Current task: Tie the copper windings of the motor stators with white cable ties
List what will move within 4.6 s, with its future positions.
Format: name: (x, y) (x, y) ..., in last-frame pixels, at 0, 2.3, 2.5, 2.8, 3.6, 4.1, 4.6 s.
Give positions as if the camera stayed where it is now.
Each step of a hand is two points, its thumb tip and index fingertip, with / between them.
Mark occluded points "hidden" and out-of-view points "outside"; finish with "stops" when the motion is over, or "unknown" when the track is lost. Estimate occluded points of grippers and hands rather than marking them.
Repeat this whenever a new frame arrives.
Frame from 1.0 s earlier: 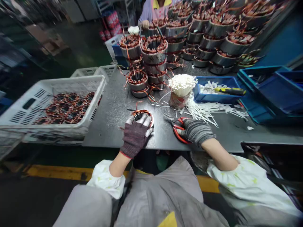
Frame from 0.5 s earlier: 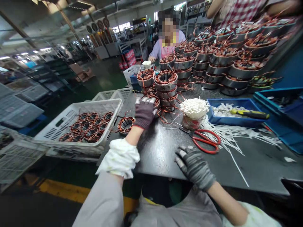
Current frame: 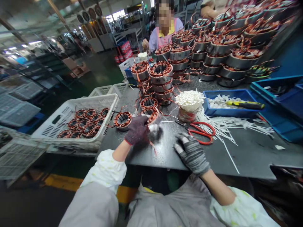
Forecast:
copper-wound stator: (151, 120) (170, 141) stops
white cable tie: hidden hidden hidden (201, 102) (186, 162) (182, 152) (180, 151)
left hand: (157, 124)/(152, 122) (173, 152)/(174, 147) (173, 152)/(174, 146) (172, 152)/(174, 146) (173, 153)/(173, 146) (174, 146)/(173, 140) (175, 151)/(178, 145)
right hand: (176, 144)/(176, 136) (217, 97)/(217, 99) (202, 99)/(206, 99) (208, 98)/(205, 99) (201, 184)/(193, 183) (183, 152)/(181, 151) (181, 151)/(182, 151)

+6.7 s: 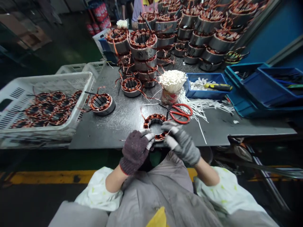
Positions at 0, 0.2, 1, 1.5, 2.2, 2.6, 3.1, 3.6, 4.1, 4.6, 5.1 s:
copper-wound stator: (156, 127) (155, 127) (151, 122) (150, 121) (151, 121) (152, 122) (151, 121) (152, 122) (150, 122) (148, 122) (148, 125)
white cable tie: (167, 133) (168, 128) (172, 108) stops
white cable tie: hidden hidden hidden (184, 86) (184, 88) (163, 138) (160, 130) (162, 130) (160, 128) (161, 130) (162, 132)
left hand: (152, 140)/(154, 134) (152, 140)/(155, 137) (152, 135)/(157, 130) (152, 134)/(156, 129) (153, 134)/(157, 129) (155, 133)/(156, 129) (155, 129)/(156, 123) (157, 131)/(161, 126) (156, 132)/(160, 128) (158, 136)/(161, 130) (159, 133)/(159, 129)
right hand: (168, 133)/(164, 129) (162, 131)/(158, 132) (186, 87)/(186, 87) (196, 80)/(193, 79) (198, 98)/(192, 100) (171, 150)/(164, 152) (162, 133)/(164, 132) (162, 132)/(163, 134) (162, 132)/(164, 135) (162, 133)/(160, 132) (173, 131)/(168, 130)

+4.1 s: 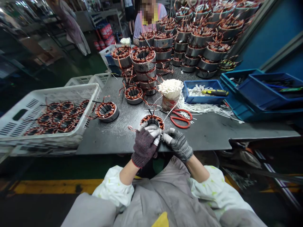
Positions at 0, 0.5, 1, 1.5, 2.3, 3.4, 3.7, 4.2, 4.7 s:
white cable tie: (162, 133) (163, 135) (163, 136) (164, 138) hidden (172, 110) stops
white cable tie: hidden hidden hidden hidden hidden hidden hidden (184, 90) (167, 142)
left hand: (158, 137)/(161, 133) (160, 140)/(163, 134) (161, 137)/(161, 133) (159, 141)/(161, 137) (149, 140)/(154, 132) (154, 140)/(158, 135) (154, 138)/(157, 133) stops
right hand: (164, 137)/(166, 139) (164, 138)/(162, 137) (174, 135)/(169, 134) (166, 135)/(164, 139) (160, 130)/(156, 132) (181, 89)/(182, 90) (186, 84)/(185, 85) (197, 82)/(193, 84) (180, 161)/(177, 162)

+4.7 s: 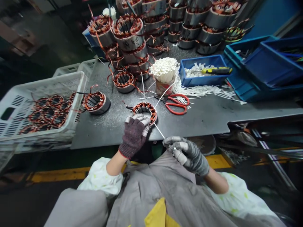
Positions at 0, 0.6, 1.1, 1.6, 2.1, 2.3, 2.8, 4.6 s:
white cable tie: (160, 131) (155, 131) (168, 137) (164, 138) (159, 137) (160, 138) (152, 130) (149, 125)
left hand: (147, 127)/(150, 121) (148, 127)/(149, 121) (148, 126)/(149, 119) (148, 127)/(148, 119) (143, 128)/(146, 119) (143, 128)/(147, 117) (146, 123)/(144, 115) (150, 127)/(150, 122)
right hand: (173, 150)/(169, 151) (166, 139)/(162, 141) (159, 136)/(159, 128) (155, 128)/(155, 131) (154, 129)/(153, 133) (154, 130)/(153, 133) (159, 138)/(156, 136) (159, 120)/(160, 124)

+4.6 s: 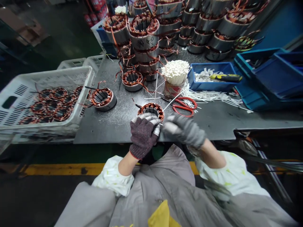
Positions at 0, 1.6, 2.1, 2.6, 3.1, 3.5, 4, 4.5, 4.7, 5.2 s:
red-handled scissors: (182, 106) (205, 107) (196, 127) (182, 124) (185, 127) (182, 120) (179, 130) (208, 112) (220, 105) (220, 105)
copper-wound stator: (151, 115) (159, 119) (157, 118) (156, 117) (156, 118) (155, 119) (155, 120) (154, 120) (153, 119) (93, 91)
white cable tie: (160, 125) (162, 115) (162, 115) (162, 115) (162, 115) (162, 115) (162, 115) hidden hidden hidden
left hand: (158, 127)/(159, 122) (148, 129)/(147, 120) (153, 124)/(153, 124) (154, 125)/(153, 124) (154, 125)/(153, 124) (153, 126)/(153, 124) (144, 123)/(147, 119) (163, 135)/(161, 120) (162, 135)/(158, 127) (111, 102)/(103, 97)
right hand: (170, 121)/(169, 125) (197, 112)/(198, 108) (186, 131)/(192, 118) (173, 131)/(177, 116) (178, 128)/(183, 121) (175, 121)/(183, 115) (176, 135)/(179, 124) unknown

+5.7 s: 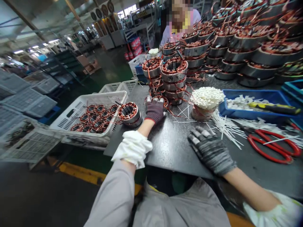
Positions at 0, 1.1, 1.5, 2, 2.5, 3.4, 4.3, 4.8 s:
copper-wound stator: (158, 103) (181, 143) (181, 141) (177, 142) (178, 140) stops
right hand: (195, 141)/(190, 136) (222, 145)/(215, 137) (190, 155)/(183, 148) (226, 96)/(225, 96) unknown

